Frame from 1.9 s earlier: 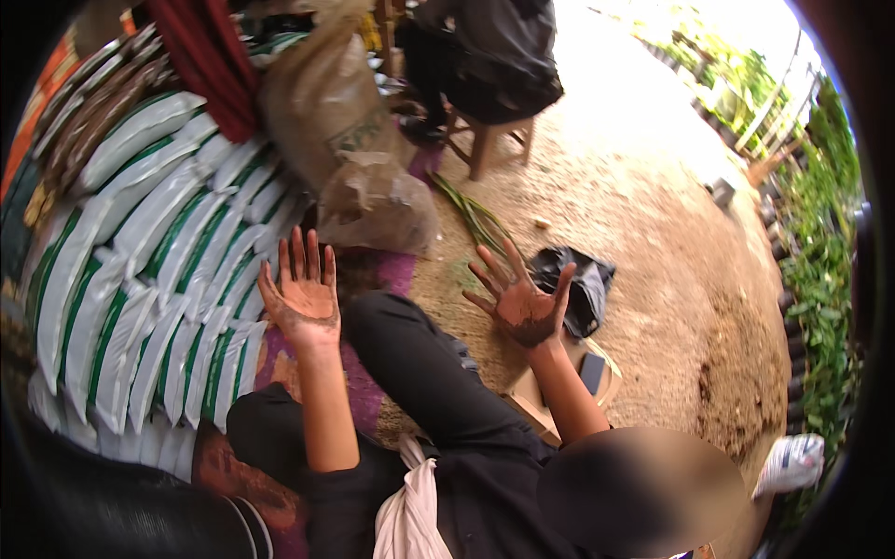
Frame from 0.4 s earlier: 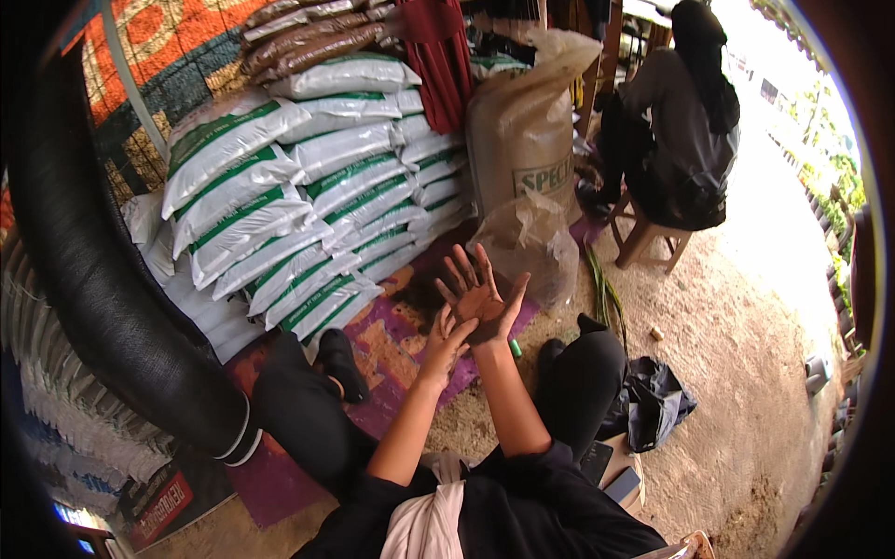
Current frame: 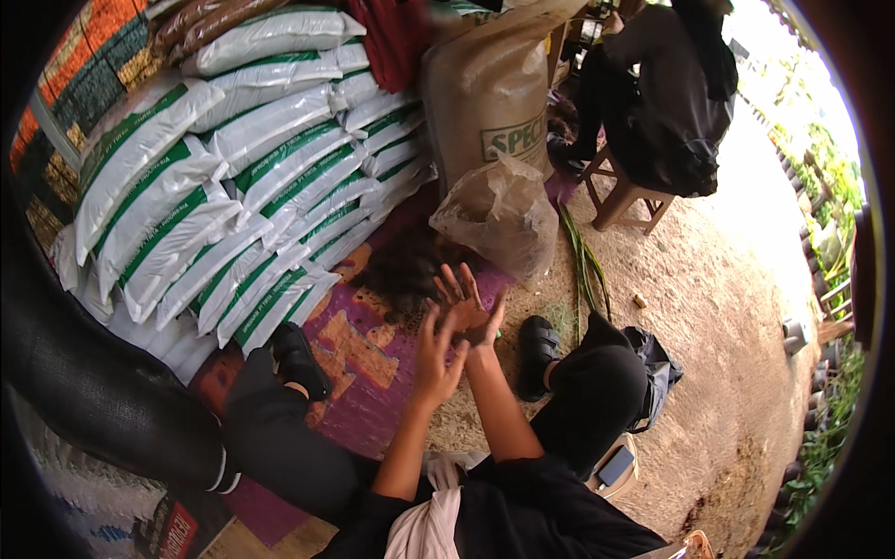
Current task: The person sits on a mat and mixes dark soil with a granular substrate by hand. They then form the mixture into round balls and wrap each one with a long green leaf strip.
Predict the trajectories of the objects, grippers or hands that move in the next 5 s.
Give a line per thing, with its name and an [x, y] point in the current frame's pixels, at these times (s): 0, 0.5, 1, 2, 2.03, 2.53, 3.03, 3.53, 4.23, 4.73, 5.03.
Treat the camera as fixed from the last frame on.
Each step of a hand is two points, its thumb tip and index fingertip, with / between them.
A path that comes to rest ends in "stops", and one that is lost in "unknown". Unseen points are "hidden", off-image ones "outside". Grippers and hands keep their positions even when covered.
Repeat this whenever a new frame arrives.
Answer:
left hand: [465, 342]/[447, 311] [465, 373]/[448, 353] [454, 359]/[424, 333] [441, 352]/[421, 339] [441, 352]/[422, 338] [415, 337]/[419, 320] [368, 342]/[394, 332] [392, 346]/[398, 339] [393, 360]/[379, 362] [385, 338]/[386, 338] [378, 344]/[380, 345]
right hand: [511, 288]/[466, 265] [480, 307]/[442, 295] [498, 307]/[457, 291] [486, 310]/[434, 292] [487, 309]/[435, 292] [413, 325]/[406, 314] [413, 344]/[413, 334] [406, 332]/[403, 318] [449, 322]/[422, 324] [457, 332]/[466, 306] [467, 347]/[456, 326]

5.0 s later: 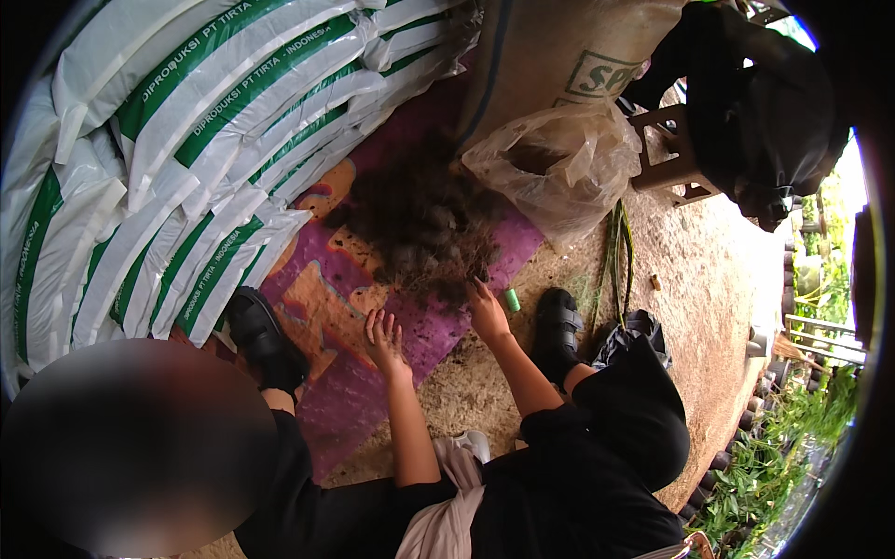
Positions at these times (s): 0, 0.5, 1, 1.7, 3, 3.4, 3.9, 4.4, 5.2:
clump of brown coconut fiber: [450, 268] [448, 261] [455, 253] [461, 231] [488, 222] [444, 233] [394, 266] [394, 279] [388, 301]
left hand: [372, 317]/[371, 309] [368, 319]/[369, 312] [366, 320]/[369, 311] [369, 306]/[371, 298] [360, 310]/[364, 302] [342, 319]/[345, 312] [338, 323]/[344, 316] [360, 311]/[360, 301] [403, 305]/[393, 295]
right hand: [476, 309]/[466, 282] [460, 267]/[468, 245] [463, 254]/[464, 243] [482, 207]/[484, 194] [496, 214]/[497, 203] [464, 232]/[456, 202] [411, 285]/[391, 262] [414, 284]/[408, 275] [422, 301]/[414, 293]

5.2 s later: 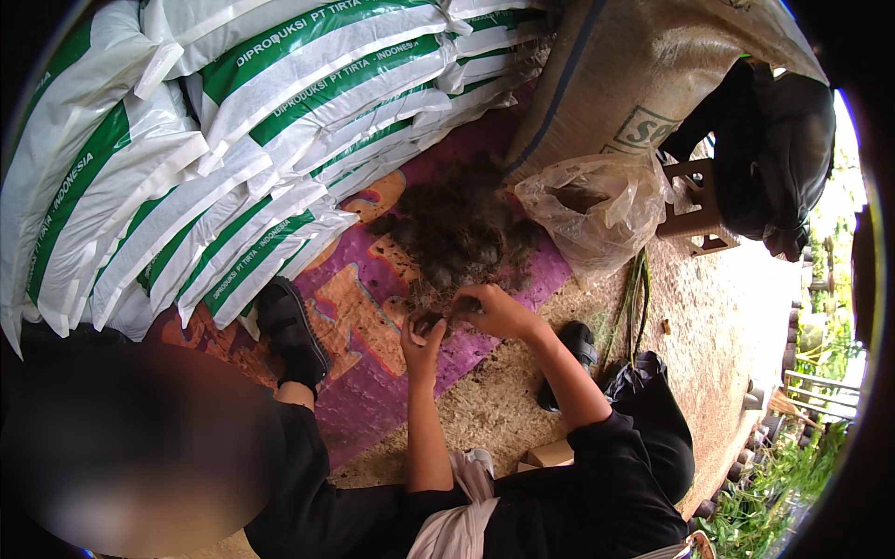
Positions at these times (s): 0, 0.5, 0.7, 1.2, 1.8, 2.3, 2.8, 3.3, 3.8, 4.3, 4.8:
clump of brown coconut fiber: [450, 310] [450, 315] [450, 315] [454, 308] [479, 285] [478, 273] [463, 271] [448, 300] [455, 282] [490, 263] [471, 283]
left hand: [442, 318]/[431, 308] [443, 324]/[434, 317] [441, 323]/[430, 317] [431, 322]/[421, 325] [416, 316]/[406, 305] [401, 315]/[391, 306] [376, 321]/[376, 312] [368, 326]/[368, 320] [370, 327]/[369, 320] [375, 321]/[376, 315] [401, 311]/[399, 301]
right hand: [461, 317]/[454, 308] [459, 324]/[452, 315] [461, 325]/[453, 316] [470, 313]/[461, 303] [482, 289]/[477, 277] [485, 276]/[481, 264] [474, 273]/[467, 252] [443, 317]/[442, 305] [462, 281]/[458, 268] [494, 259]/[491, 253] [476, 280]/[473, 270]

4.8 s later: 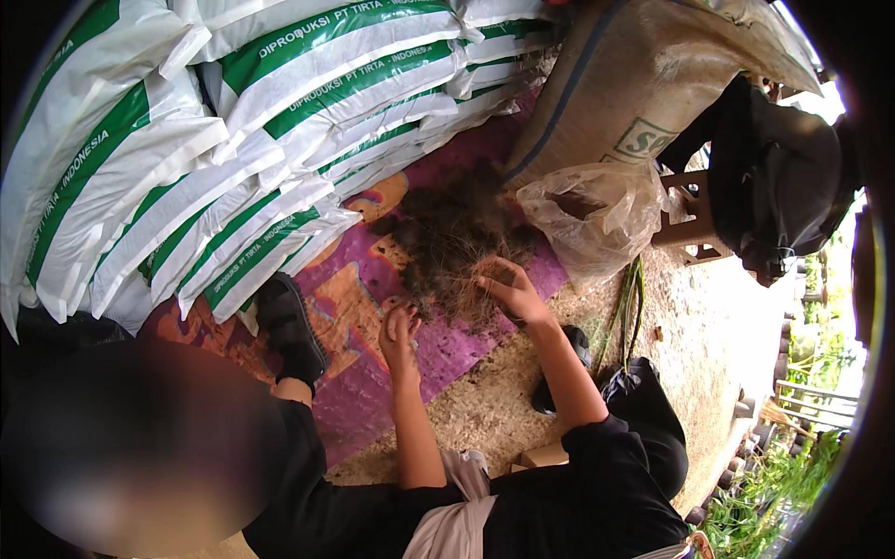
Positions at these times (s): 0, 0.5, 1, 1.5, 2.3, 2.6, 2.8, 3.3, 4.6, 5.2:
clump of brown coconut fiber: [473, 284] [447, 302] [507, 296] [480, 293] [506, 264] [432, 282] [431, 285] [437, 272] [466, 250] [494, 241]
left hand: [403, 310]/[400, 301] [434, 313]/[424, 295] [420, 309]/[407, 297] [405, 312]/[390, 300] [387, 315]/[384, 307] [375, 318]/[373, 311] stops
right hand: [477, 280]/[475, 271] [454, 309]/[448, 299] [517, 290]/[517, 283] [473, 295]/[474, 281] [511, 271]/[510, 246] [436, 300]/[427, 271] [429, 299]/[426, 291] [453, 277]/[444, 260] [478, 264]/[479, 260] [510, 244]/[496, 227]

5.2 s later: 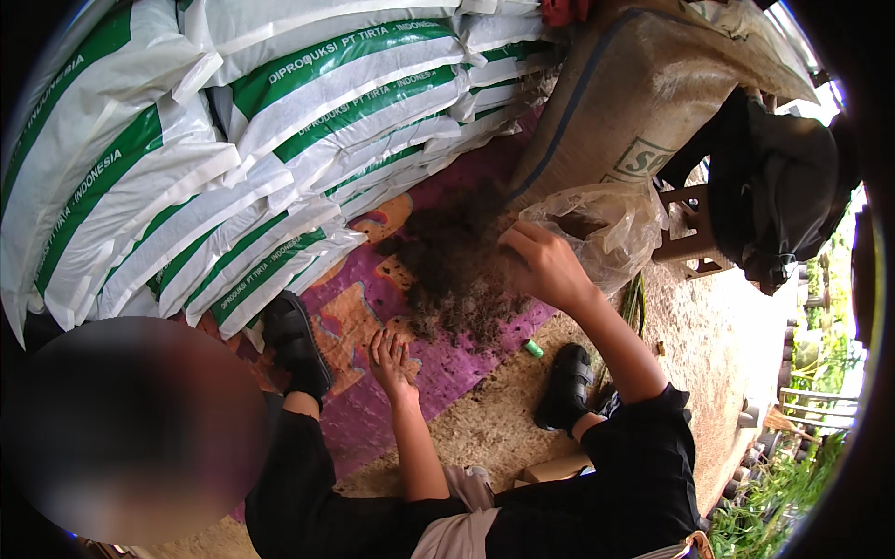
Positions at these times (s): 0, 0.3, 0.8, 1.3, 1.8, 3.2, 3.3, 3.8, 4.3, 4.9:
clump of brown coconut fiber: [498, 263] [475, 267] [436, 227] [498, 202] [443, 215] [480, 227] [485, 228] [521, 250] [441, 298] [479, 285]
right hand: [513, 266]/[500, 249] [486, 269]/[470, 252] [441, 242]/[431, 232] [517, 188]/[507, 176] [447, 216]/[436, 190] [505, 214]/[495, 204] [510, 213]/[500, 201] [538, 267]/[523, 238] [454, 312]/[448, 304] [496, 281]/[488, 265]

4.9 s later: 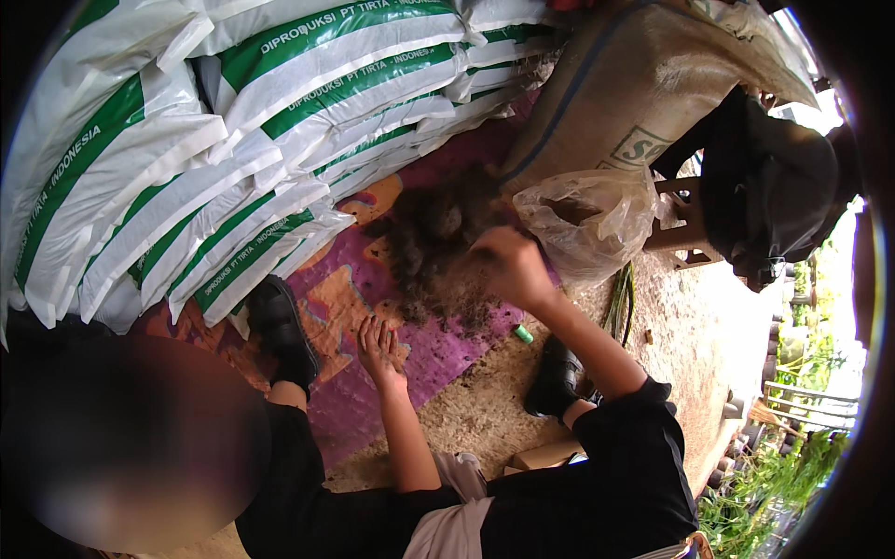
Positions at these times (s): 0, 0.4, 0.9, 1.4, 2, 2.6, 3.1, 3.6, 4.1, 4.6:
clump of brown coconut fiber: [470, 268] [536, 234] [564, 234] [493, 289] [536, 256] [483, 296] [461, 302] [473, 304] [443, 296] [444, 297]
left hand: [365, 324]/[367, 316] [366, 322]/[367, 315] [385, 314]/[391, 309] [442, 317]/[434, 292] [436, 313]/[426, 303] [392, 316]/[391, 297] [379, 317]/[381, 303] [374, 320]/[376, 307] stops
right hand: [488, 265]/[480, 248] [560, 238]/[553, 217] [554, 240]/[552, 224] [498, 297]/[490, 280] [541, 255]/[539, 233] [533, 305]/[523, 287] [463, 315]/[473, 284] [483, 310]/[485, 294] [452, 318]/[447, 286] [448, 311]/[446, 299]

